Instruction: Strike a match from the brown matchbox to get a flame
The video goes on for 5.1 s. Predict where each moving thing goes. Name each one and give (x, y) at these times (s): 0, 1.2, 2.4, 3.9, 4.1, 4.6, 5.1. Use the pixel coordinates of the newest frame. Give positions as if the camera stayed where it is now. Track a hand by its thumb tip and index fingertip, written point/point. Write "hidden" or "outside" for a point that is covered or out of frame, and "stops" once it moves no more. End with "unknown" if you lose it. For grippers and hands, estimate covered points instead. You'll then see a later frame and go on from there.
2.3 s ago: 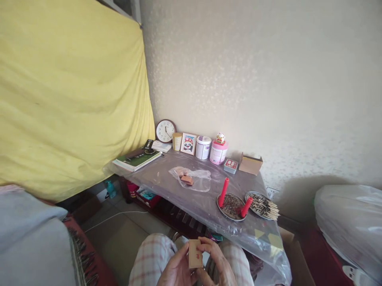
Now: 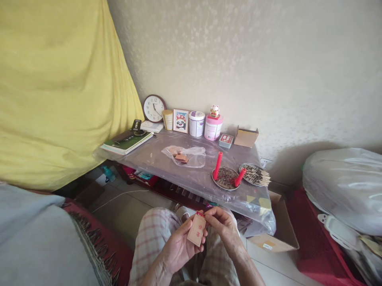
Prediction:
brown matchbox: (197, 229) (194, 235) (193, 238) (194, 224) (193, 222) (193, 221) (192, 217)
left hand: (192, 220)/(202, 217) (191, 223)/(201, 223) (191, 226)/(201, 220) (188, 218)/(192, 205) (187, 215)/(192, 203) (186, 214)/(191, 207) (185, 211)/(190, 204)
right hand: (206, 213)/(207, 220) (204, 219)/(200, 224) (205, 220)/(205, 228) (214, 213)/(213, 214) (210, 213)/(210, 214) (215, 213)/(215, 214) (212, 219)/(211, 215)

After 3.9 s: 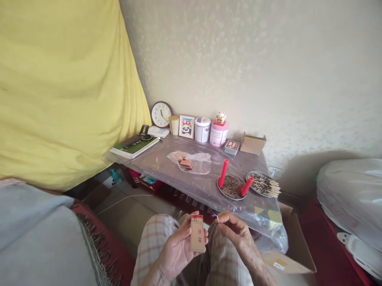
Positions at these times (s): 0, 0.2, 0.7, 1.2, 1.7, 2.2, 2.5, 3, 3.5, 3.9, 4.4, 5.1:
brown matchbox: (198, 235) (197, 233) (197, 232) (196, 228) (202, 239) (209, 233) (207, 234) (208, 234) (203, 227) stops
wooden match: (214, 222) (216, 220) (217, 222) (209, 227) hidden hidden hidden hidden (226, 218) (223, 220) (215, 226) (214, 226)
left hand: (191, 228)/(196, 214) (191, 225)/(196, 212) (190, 224)/(195, 216) (189, 220)/(194, 213) (196, 228)/(201, 224) (195, 231)/(198, 218) (205, 242)/(204, 219) (206, 244)/(206, 222) (197, 230)/(200, 219) (200, 229)/(203, 219) (202, 230)/(205, 221) (202, 232)/(205, 220)
right hand: (219, 225)/(218, 225) (215, 224)/(215, 225) (220, 225)/(220, 226) (217, 231)/(216, 226) (204, 260)/(205, 229) (210, 249)/(214, 226) (208, 247)/(213, 225) unknown

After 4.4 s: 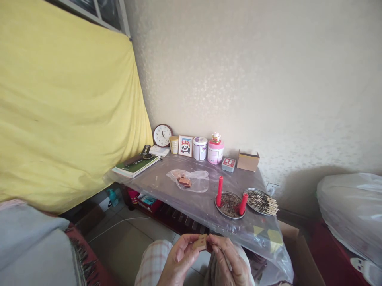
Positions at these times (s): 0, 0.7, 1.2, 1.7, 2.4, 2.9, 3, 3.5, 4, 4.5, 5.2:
brown matchbox: (201, 243) (201, 245) (202, 244) (202, 245) (201, 242) (200, 234) (201, 233) (201, 230) (200, 231) (200, 231) (193, 232)
wooden match: (209, 241) (210, 243) (210, 242) (210, 242) (209, 239) (211, 232) (211, 232) (207, 229) (211, 228) (213, 223) (221, 214)
left hand: (198, 248)/(200, 239) (198, 250)/(201, 239) (199, 249)/(202, 239) (199, 251)/(202, 240) (197, 247)/(201, 238) (197, 235)/(198, 230) (198, 234)/(199, 229) (196, 231)/(198, 226) (195, 230)/(197, 226) (193, 231)/(196, 226) (187, 233)/(189, 231)
right hand: (218, 252)/(209, 238) (216, 250)/(213, 246) (216, 252)/(212, 243) (216, 251)/(211, 242) (215, 249)/(210, 241) (219, 243)/(214, 237) (219, 242)/(213, 236) (219, 240)/(213, 236) (219, 234)/(214, 231) (219, 227)/(215, 226) (225, 218)/(221, 220)

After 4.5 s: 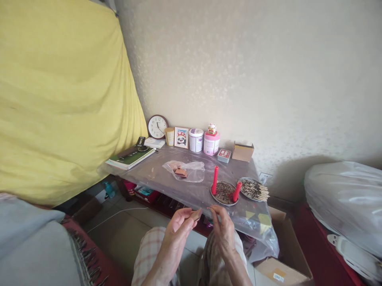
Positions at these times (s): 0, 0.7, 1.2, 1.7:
brown matchbox: (196, 215) (189, 217) (189, 219) (187, 222)
wooden match: (209, 208) (217, 200) (216, 197) (218, 190)
left hand: (190, 215)/(192, 211) (184, 218)/(185, 216) (184, 220)/(185, 218) (181, 223)/(183, 221)
right hand: (214, 212)/(210, 211) (220, 204)/(217, 205) (223, 201)/(222, 202) (225, 194)/(225, 195)

